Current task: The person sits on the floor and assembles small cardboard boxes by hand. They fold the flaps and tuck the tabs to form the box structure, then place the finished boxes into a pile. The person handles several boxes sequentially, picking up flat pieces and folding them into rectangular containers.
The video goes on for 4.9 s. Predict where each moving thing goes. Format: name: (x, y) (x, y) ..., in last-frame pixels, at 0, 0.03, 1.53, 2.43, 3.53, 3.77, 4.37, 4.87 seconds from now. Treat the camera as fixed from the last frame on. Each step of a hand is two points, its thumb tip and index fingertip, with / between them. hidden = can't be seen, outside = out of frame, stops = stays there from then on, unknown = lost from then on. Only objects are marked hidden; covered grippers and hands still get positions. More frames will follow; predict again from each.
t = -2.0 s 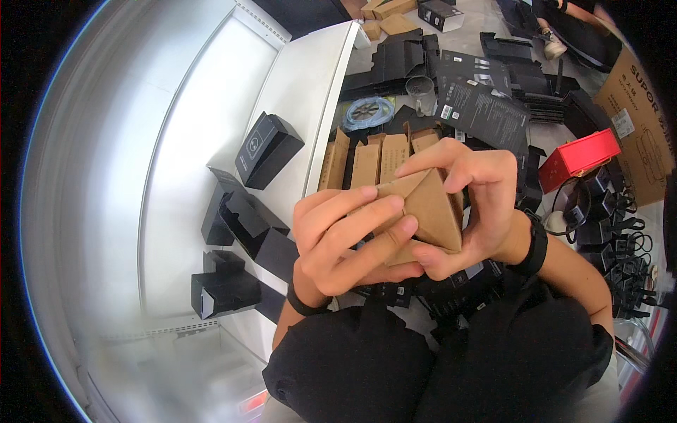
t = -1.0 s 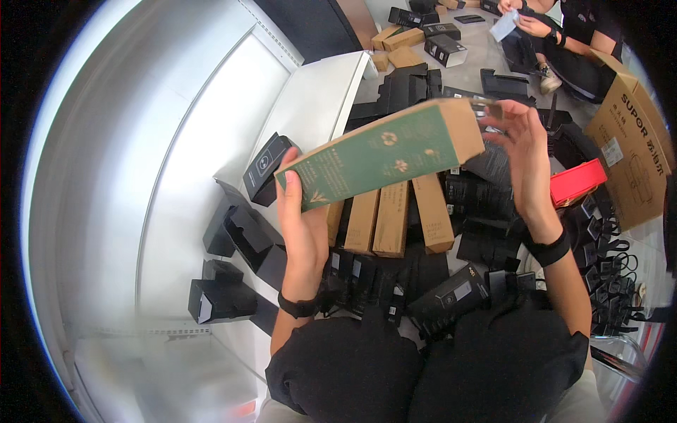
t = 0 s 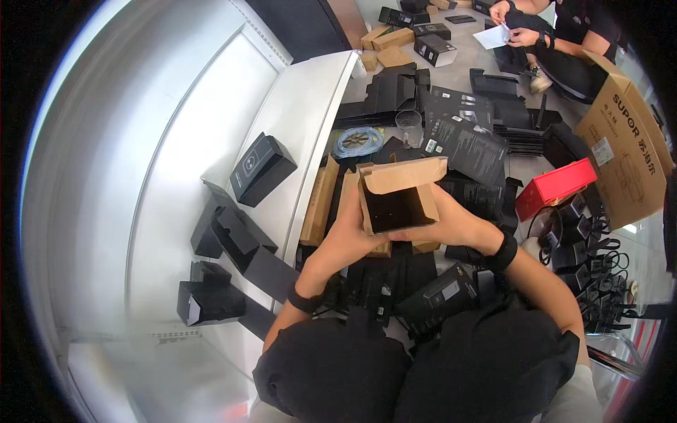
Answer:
brown cardboard box with green side: (399, 199) (399, 198) (396, 201) (383, 193) (393, 198) (389, 195) (393, 250) (393, 250)
brown cardboard box with green side: hidden hidden hidden hidden hidden (411, 116) (410, 157) (382, 164)
stack of flat black boxes: (463, 140) (463, 140) (463, 140) (463, 140) (476, 131) (468, 127) (456, 141) (456, 141)
left hand: (397, 237)/(375, 177) (397, 237)/(375, 178) (410, 242)/(386, 205) (404, 241)/(405, 205) (410, 246)/(415, 221) (410, 240)/(413, 212) (409, 222)/(349, 161) (406, 221)/(353, 164)
right hand: (393, 239)/(383, 169) (394, 240)/(383, 171) (400, 215)/(415, 187) (425, 175)/(419, 165) (438, 145)/(437, 140) (419, 129)/(421, 119) (429, 103)/(440, 112) (433, 110)/(409, 132)

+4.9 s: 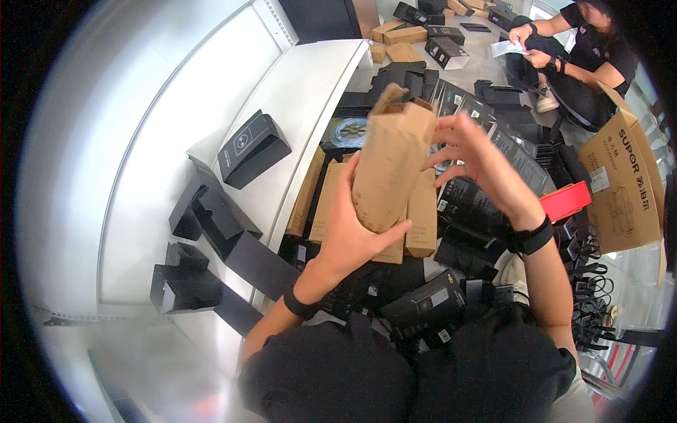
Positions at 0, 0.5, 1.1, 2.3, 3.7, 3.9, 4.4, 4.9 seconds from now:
brown cardboard box with green side: (391, 161) (347, 184) (352, 196) (400, 190) (393, 204) (392, 206) (391, 205) (386, 207)
left hand: (408, 224)/(359, 156) (338, 173)/(356, 167) (318, 164)/(356, 159) (385, 220)/(358, 165) (405, 233)/(386, 178) (404, 235)/(388, 181) (401, 228)/(384, 179) (393, 228)/(385, 186)
right hand: (461, 114)/(425, 131) (380, 256)/(380, 183) (395, 218)/(383, 189) (405, 252)/(422, 148) (402, 239)/(404, 204) (404, 241)/(411, 212) (404, 240)/(409, 222) (410, 233)/(411, 221)

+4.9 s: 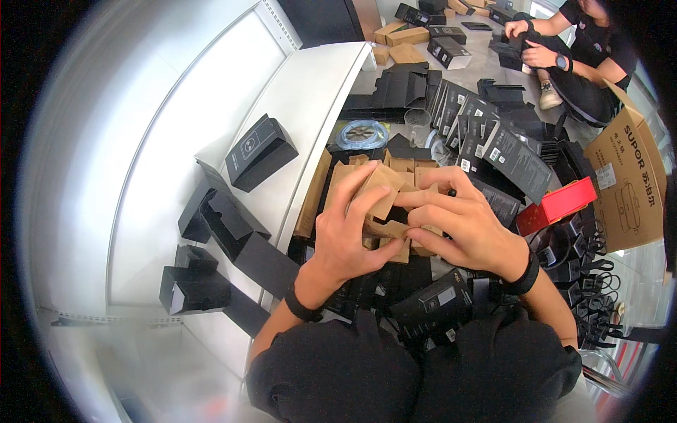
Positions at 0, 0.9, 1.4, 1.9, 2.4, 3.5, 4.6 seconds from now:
brown cardboard box with green side: (391, 206) (392, 207) (393, 213) (397, 214) (389, 219) (387, 220) (382, 231)
left hand: (399, 228)/(390, 186) (403, 232)/(391, 196) (405, 232)/(396, 201) (408, 241)/(402, 209) (400, 238)/(390, 211) (388, 232)/(396, 193) (376, 202)/(383, 190)
right hand: (415, 232)/(416, 220) (399, 232)/(410, 187) (393, 230)/(405, 170) (392, 242)/(398, 184) (395, 240)/(390, 180) (406, 231)/(392, 186) (377, 249)/(380, 207)

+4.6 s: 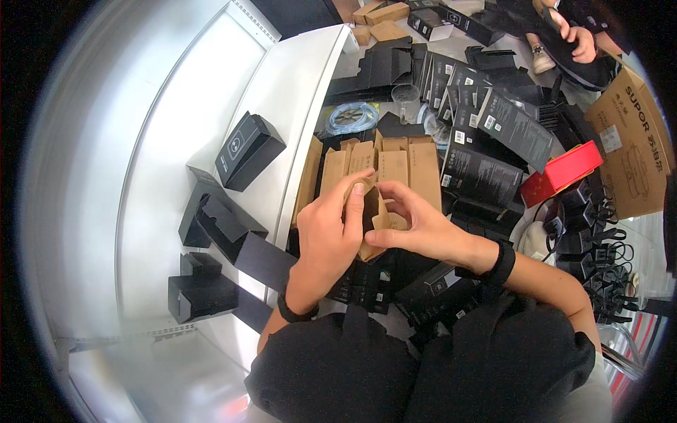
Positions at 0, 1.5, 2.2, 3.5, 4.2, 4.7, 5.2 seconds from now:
brown cardboard box with green side: (372, 217) (361, 209) (369, 208) (374, 200) (382, 201) (351, 208) (365, 221)
left hand: (361, 187)/(368, 174) (388, 235)/(368, 207) (391, 251)/(364, 234) (408, 218)/(368, 175) (393, 246)/(383, 159) (388, 245)/(310, 169) (400, 237)/(366, 195)
right hand: (369, 236)/(369, 191) (386, 200)/(362, 165) (384, 221)/(363, 174) (368, 228)/(370, 159) (395, 222)/(381, 151) (406, 222)/(380, 188) (412, 255)/(417, 241)

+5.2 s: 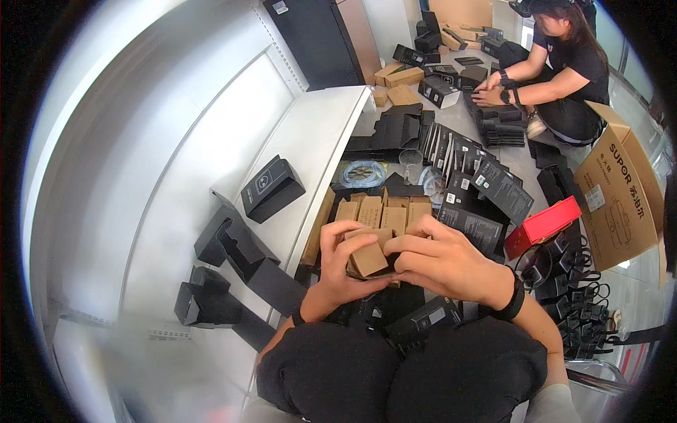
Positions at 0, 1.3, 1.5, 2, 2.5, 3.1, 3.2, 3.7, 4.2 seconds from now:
brown cardboard box with green side: (370, 254) (372, 252) (371, 251) (369, 250) (375, 259) (373, 262) (376, 263) (386, 254) (387, 256)
left hand: (395, 272)/(374, 235) (387, 267)/(371, 240) (387, 268)/(371, 244) (384, 270)/(366, 246) (389, 269)/(375, 249) (392, 272)/(367, 237) (393, 274)/(369, 241) (403, 283)/(376, 218) (406, 288)/(383, 224)
right hand: (403, 281)/(407, 269) (412, 279)/(410, 264) (410, 277)/(409, 262) (401, 270)/(398, 256) (401, 267)/(396, 237) (385, 266)/(377, 236) (382, 268)/(370, 241) (390, 253)/(380, 225) (392, 254)/(382, 224)

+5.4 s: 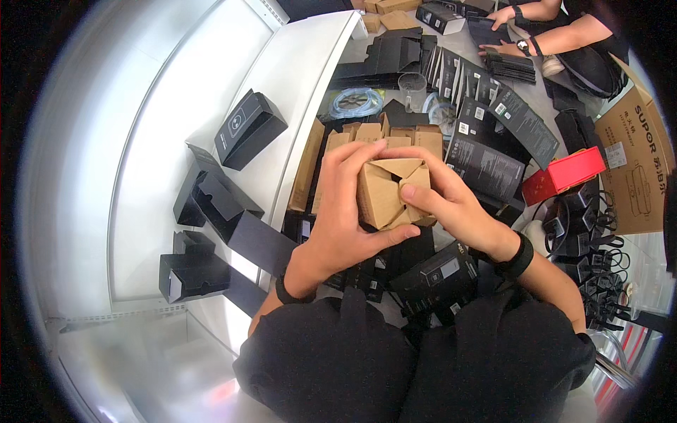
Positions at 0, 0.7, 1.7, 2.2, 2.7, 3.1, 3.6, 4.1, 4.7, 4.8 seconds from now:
brown cardboard box with green side: (395, 192) (394, 191) (419, 121) (431, 111) (511, 148) (488, 160) (459, 238) stops
brown cardboard box: (428, 143) (428, 143) (426, 174) (427, 169) (404, 149) (378, 145) (375, 169) (394, 186) (390, 199) (385, 192)
left hand: (418, 235)/(375, 141) (416, 230)/(368, 129) (416, 216)/(429, 191) (415, 212)/(433, 188) (384, 154)/(382, 128) (352, 149)/(345, 127) (324, 172)/(322, 155) (347, 165)/(351, 157) (336, 202)/(345, 159) (344, 189)/(339, 146)
right hand: (402, 186)/(384, 158) (404, 181)/(387, 153) (485, 110)/(457, 92) (500, 104)/(471, 86) (595, 154)/(568, 127) (563, 175)/(561, 158) (420, 193)/(416, 130) (436, 221)/(427, 161) (436, 230)/(426, 170) (432, 226)/(426, 165)

